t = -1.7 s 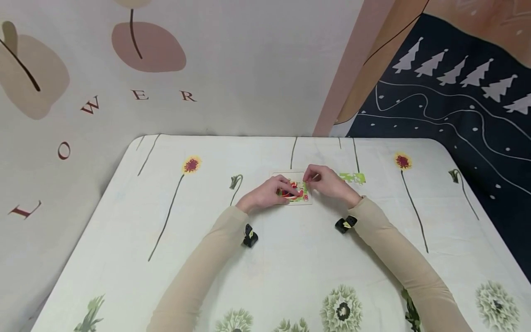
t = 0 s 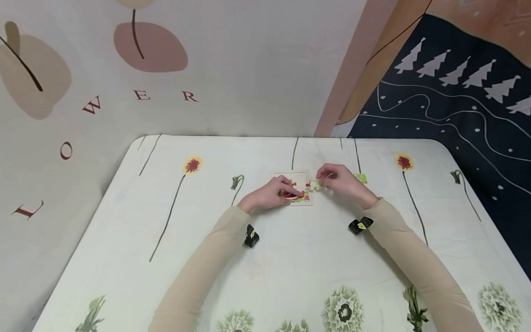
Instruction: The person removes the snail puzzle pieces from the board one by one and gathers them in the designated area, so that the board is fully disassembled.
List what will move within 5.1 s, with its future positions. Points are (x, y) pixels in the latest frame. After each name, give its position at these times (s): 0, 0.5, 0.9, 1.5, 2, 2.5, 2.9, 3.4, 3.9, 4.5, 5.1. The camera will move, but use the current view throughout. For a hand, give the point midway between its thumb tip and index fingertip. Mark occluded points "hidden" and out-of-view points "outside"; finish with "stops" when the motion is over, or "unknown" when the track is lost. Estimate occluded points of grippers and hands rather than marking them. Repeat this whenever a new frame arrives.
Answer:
white-green puzzle piece with red spot: (315, 185) (325, 186) (333, 186) (348, 186) (360, 187) stops
right hand: (311, 180) (321, 181) (331, 181) (347, 180) (358, 180) (365, 181) (365, 183) (364, 185) (363, 185) (363, 185) (359, 183)

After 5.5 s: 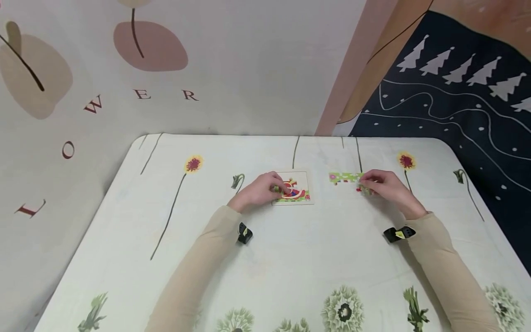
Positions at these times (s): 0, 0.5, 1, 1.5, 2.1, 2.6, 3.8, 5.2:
red-yellow snail shell puzzle piece: (291, 186) (291, 186) (291, 186) (291, 186) (291, 186) (291, 186) (292, 185) (302, 186)
right hand: (353, 181) (336, 181) (321, 182) (307, 182) (289, 181) (284, 179) (286, 178) (299, 180)

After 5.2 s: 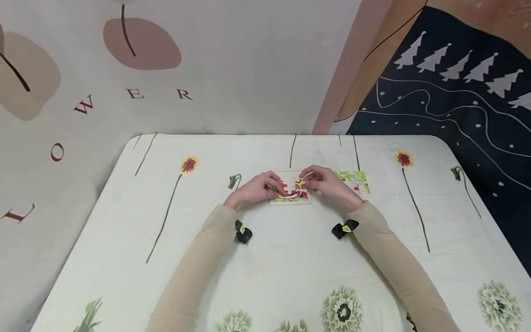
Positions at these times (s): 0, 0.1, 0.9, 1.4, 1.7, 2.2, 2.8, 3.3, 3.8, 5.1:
red-yellow snail shell puzzle piece: (300, 185) (301, 185) (315, 187) (326, 188) (333, 187) (343, 188) (349, 187) stops
right hand: (296, 180) (297, 180) (311, 180) (320, 182) (327, 181) (339, 180) (344, 180) stops

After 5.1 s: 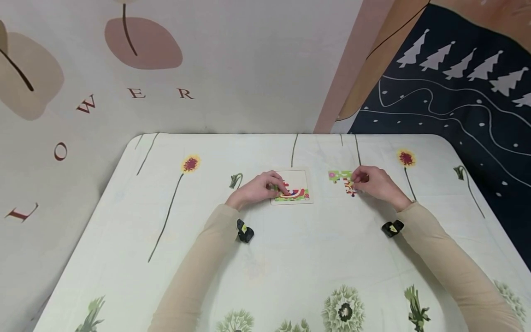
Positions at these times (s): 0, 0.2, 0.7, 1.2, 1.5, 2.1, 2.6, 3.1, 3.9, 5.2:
green-red snail head puzzle piece: (281, 185) (281, 185) (281, 185) (281, 185) (281, 185) (281, 185) (281, 185) (281, 186) (282, 185) (301, 185)
left hand: (276, 195) (276, 195) (275, 191) (266, 188) (268, 192) stops
right hand: (346, 183) (346, 183) (346, 180) (329, 178) (316, 178) (291, 180) (281, 182) (277, 182) (278, 181) (297, 182)

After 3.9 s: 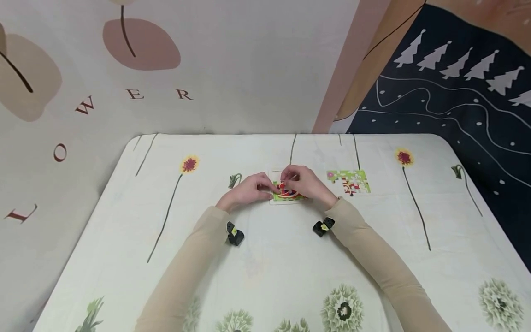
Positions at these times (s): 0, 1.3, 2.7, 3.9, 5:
green-red snail head puzzle piece: (280, 185) (299, 185) (329, 186) (337, 188) (337, 188)
right hand: (277, 181) (295, 182) (324, 181) (331, 182) (332, 181)

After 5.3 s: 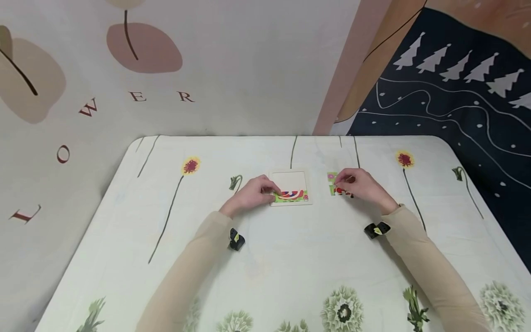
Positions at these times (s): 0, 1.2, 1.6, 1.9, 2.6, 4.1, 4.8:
green-red corner puzzle piece with pink flower: (302, 196) (302, 196) (302, 195) (302, 195) (303, 193) (335, 192) (351, 195)
left hand: (270, 197) (282, 196) stops
right hand: (329, 184) (300, 189) (299, 190) (298, 190) (299, 189) (331, 187) (347, 188)

